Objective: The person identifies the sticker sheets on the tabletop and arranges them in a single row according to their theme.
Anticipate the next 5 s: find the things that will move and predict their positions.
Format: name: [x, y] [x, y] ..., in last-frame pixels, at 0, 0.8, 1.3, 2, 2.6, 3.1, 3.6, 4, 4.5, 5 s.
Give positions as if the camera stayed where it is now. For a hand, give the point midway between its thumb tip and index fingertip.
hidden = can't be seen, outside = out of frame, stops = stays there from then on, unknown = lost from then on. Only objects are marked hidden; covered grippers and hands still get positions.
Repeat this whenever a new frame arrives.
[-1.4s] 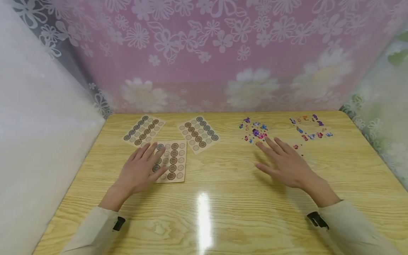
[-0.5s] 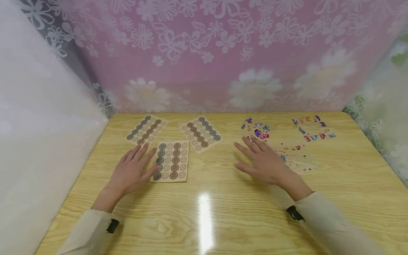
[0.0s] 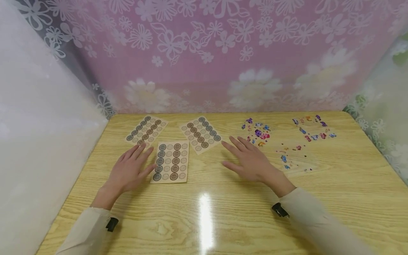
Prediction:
left hand: [159, 156] [153, 148] [152, 144] [158, 144] [162, 143] stops
right hand: [226, 152] [207, 141] [199, 140] [193, 143] [192, 142] stops

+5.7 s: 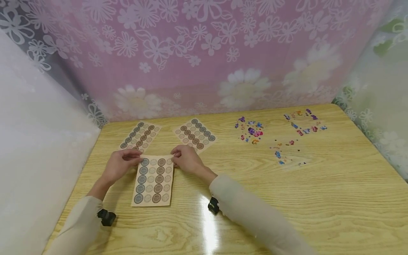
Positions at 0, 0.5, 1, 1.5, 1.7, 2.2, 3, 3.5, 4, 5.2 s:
kraft sheet of round stickers: [154, 181] [139, 190] [124, 197] [118, 198] stops
left hand: [148, 157] [135, 166] [124, 170] [118, 172] [116, 172] [117, 171] [117, 171] [114, 163] [128, 152] [181, 136]
right hand: [176, 157] [163, 165] [149, 171] [143, 173] [142, 172] [144, 171] [146, 172] [148, 168] [171, 152] [214, 128]

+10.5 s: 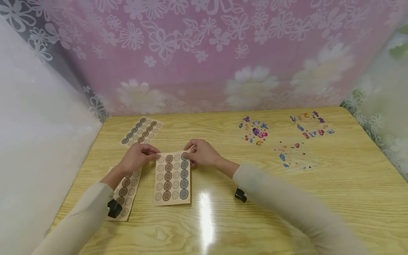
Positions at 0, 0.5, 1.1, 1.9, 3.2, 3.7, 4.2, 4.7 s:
kraft sheet of round stickers: [173, 178] [163, 188] [158, 191] stops
left hand: [165, 154] [159, 163] [156, 166] [154, 167] [148, 155] [134, 136] [136, 126] [143, 122]
right hand: [189, 153] [182, 165] [179, 168] [177, 167] [177, 158] [176, 135] [173, 125] [166, 125]

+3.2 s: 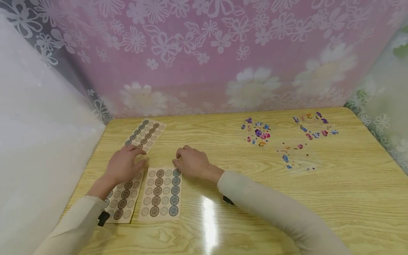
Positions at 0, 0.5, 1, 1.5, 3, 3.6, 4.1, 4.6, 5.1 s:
left hand: [151, 157] [137, 138] [139, 128] [146, 124] [152, 121] [151, 125] [151, 126] [149, 125] [148, 118]
right hand: [180, 160] [178, 136] [175, 127] [169, 127] [167, 127] [169, 129] [169, 129] [169, 129] [170, 123]

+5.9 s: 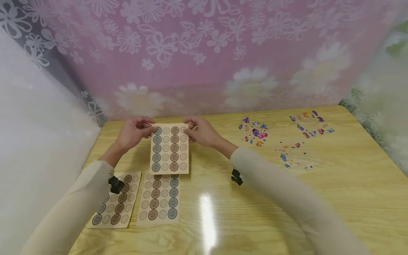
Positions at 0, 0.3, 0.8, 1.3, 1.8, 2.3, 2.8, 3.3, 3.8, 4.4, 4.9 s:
kraft sheet of round stickers: [170, 149] [184, 164] [201, 186] [203, 192] stops
left hand: [161, 126] [174, 141] [190, 162] [192, 168] [192, 169] [192, 169] [192, 169] [193, 168] [201, 159] [222, 146] [233, 127]
right hand: [188, 126] [201, 139] [217, 162] [218, 167] [218, 168] [217, 167] [219, 172] [220, 173] [231, 165] [262, 147] [276, 132]

